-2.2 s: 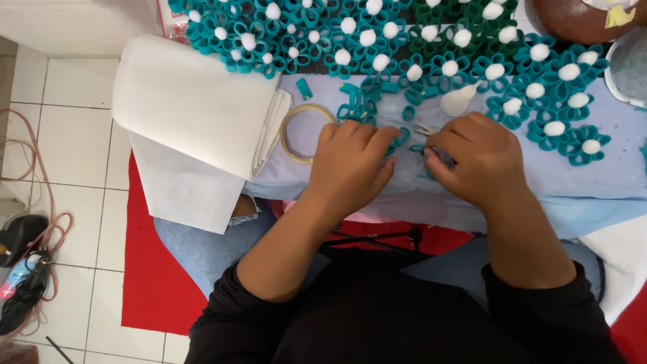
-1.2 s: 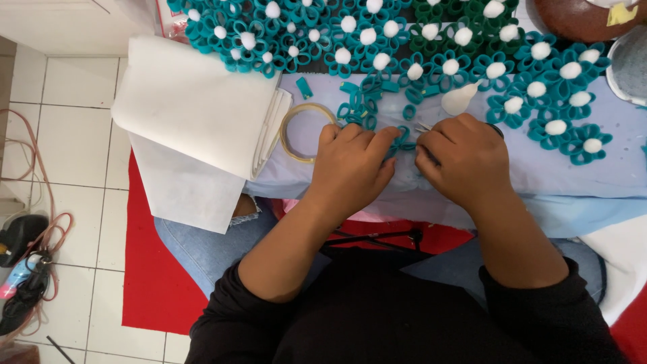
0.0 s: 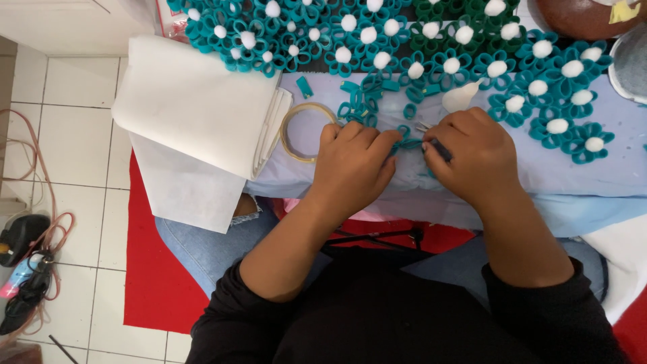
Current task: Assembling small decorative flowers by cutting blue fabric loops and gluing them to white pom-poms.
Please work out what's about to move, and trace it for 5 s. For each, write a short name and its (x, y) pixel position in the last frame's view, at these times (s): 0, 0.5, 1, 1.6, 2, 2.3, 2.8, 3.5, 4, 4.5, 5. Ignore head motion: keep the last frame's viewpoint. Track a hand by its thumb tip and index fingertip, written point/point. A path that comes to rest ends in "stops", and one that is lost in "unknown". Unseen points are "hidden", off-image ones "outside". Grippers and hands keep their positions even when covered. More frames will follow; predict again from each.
small white glue bottle: (459, 97) (459, 97) (459, 97) (459, 97) (465, 91) (442, 133) (451, 131) (450, 134) (451, 134) (462, 134) (455, 139)
teal fabric loop: (432, 173) (432, 173) (425, 168) (395, 128) (400, 129) (398, 133) (394, 128) (396, 131) (396, 132) (399, 134) (398, 137)
left hand: (392, 152)/(398, 134) (388, 156)/(395, 130) (421, 186)/(425, 157) (385, 141)/(391, 125) (389, 143)/(390, 125) (384, 141)/(379, 117) (380, 137)/(372, 110) (383, 140)/(375, 112) (385, 141)/(378, 114) stops
right hand: (423, 132)/(429, 138) (463, 151)/(460, 142) (434, 182)/(432, 170) (443, 111)/(481, 83) (457, 103)/(478, 92) (443, 148)/(447, 129) (453, 138)/(457, 127) (453, 142)/(457, 128) (453, 141)/(457, 129) (469, 140)/(475, 126) (456, 142)/(463, 132)

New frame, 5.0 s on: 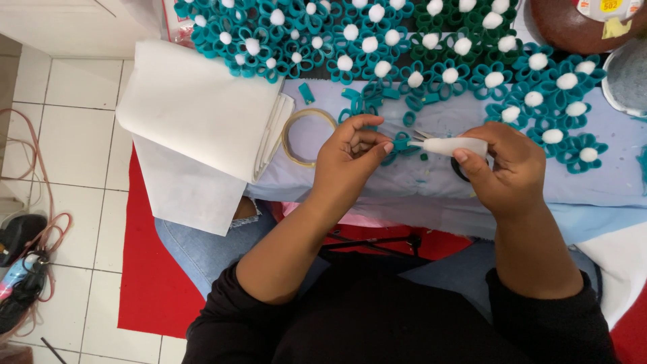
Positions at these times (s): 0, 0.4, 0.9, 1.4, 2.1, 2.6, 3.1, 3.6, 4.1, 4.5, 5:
small white glue bottle: (455, 147) (469, 138) (477, 147) (479, 149) (484, 113) (467, 102) (467, 109) stops
teal fabric loop: (399, 144) (408, 146) (420, 156) (421, 159) (417, 153) (397, 141) (392, 142) (410, 154) (419, 150) (408, 168) (404, 164)
left hand: (388, 150)/(382, 120) (397, 158)/(400, 134) (406, 165)/(419, 155) (411, 170)/(421, 160) (403, 165)/(412, 152) (391, 150)/(389, 121) (387, 150)/(382, 119) (407, 161)/(413, 140) (406, 170)/(412, 145) (392, 169)/(390, 140) (383, 162)/(387, 145)
right hand: (455, 149)/(462, 140) (483, 143)/(485, 129) (486, 151)/(488, 139) (488, 152)/(490, 139) (495, 123)/(506, 112) (464, 117)/(480, 111) (477, 129)/(495, 128) (422, 166)/(417, 161) (423, 164)/(418, 163) (413, 170)/(422, 181) (407, 164)/(420, 183)

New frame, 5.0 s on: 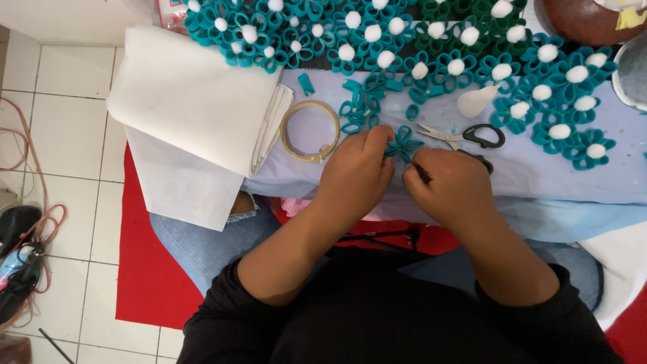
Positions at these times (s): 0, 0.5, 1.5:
right hand: (410, 156)/(423, 177) (409, 156)/(420, 173) (478, 147)/(475, 130)

